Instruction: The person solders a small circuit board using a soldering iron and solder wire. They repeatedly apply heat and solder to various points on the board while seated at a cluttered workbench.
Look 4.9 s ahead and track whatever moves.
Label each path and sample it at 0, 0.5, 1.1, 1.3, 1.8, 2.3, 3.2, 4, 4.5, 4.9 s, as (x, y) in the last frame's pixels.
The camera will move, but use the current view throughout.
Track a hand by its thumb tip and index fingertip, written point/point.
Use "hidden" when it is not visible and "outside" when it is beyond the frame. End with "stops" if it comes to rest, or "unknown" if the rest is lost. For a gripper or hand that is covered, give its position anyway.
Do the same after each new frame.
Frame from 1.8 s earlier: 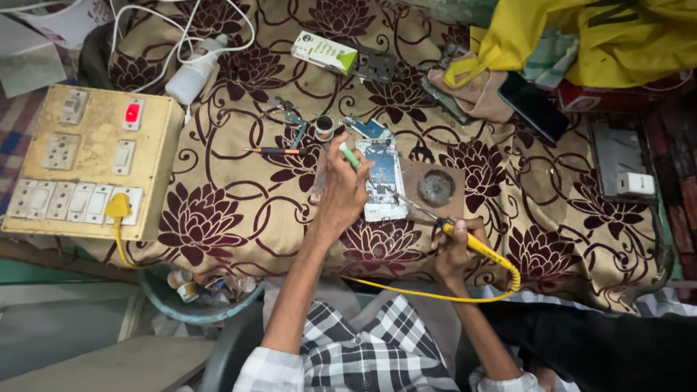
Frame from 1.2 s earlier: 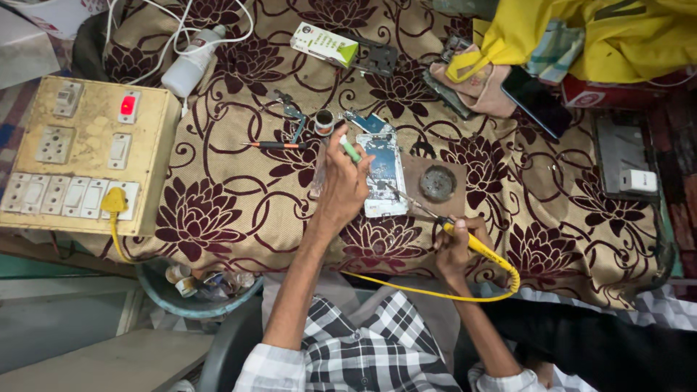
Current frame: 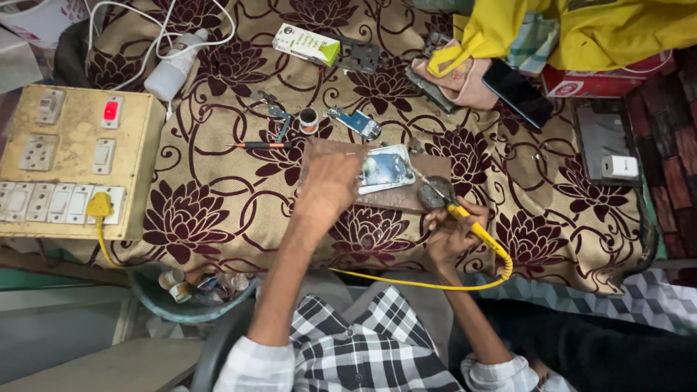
yellow soldering iron: (461, 212) (463, 210) (446, 216) (438, 215) (436, 213) (436, 215) (434, 219) (438, 217) stops
green-handled screwdriver: hidden (358, 177) (319, 139) (318, 137) (327, 146) (327, 149) stops
left hand: (344, 183)/(359, 155) (351, 188)/(355, 158) (314, 133)/(333, 134) (319, 135)/(333, 134) (331, 145)/(341, 145) (334, 152)/(331, 131) (332, 159)/(324, 136) (333, 156)/(321, 134) stops
right hand: (474, 221)/(460, 205) (474, 218)/(465, 201) (452, 227)/(442, 206) (448, 223)/(437, 207) (442, 217)/(432, 205) (442, 210)/(432, 207) (441, 212)/(431, 210) (446, 212)/(435, 209) stops

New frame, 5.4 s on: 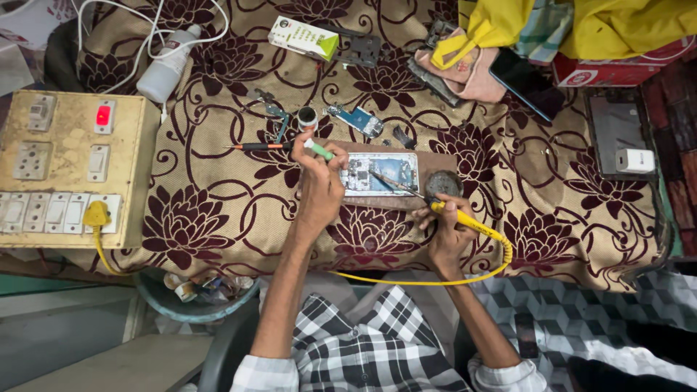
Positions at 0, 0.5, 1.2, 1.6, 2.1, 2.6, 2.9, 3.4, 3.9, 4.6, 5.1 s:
left hand: (330, 158)/(318, 140) (331, 155)/(315, 136) (328, 154)/(311, 132) (331, 157)/(314, 132) (334, 154)/(317, 130) (331, 152)/(315, 132) (330, 154)/(318, 132) (327, 156)/(310, 130) (330, 160)/(323, 128) (335, 153)/(327, 127) (332, 155)/(322, 129)
right hand: (452, 204)/(438, 198) (451, 205)/(438, 202) (446, 204)/(436, 203) (448, 204)/(434, 205) (447, 206)/(438, 204) (440, 209)/(433, 215) (437, 208)/(432, 210) (438, 209)/(432, 212) (441, 206)/(435, 206) (443, 203)/(435, 204) (446, 203)/(437, 201)

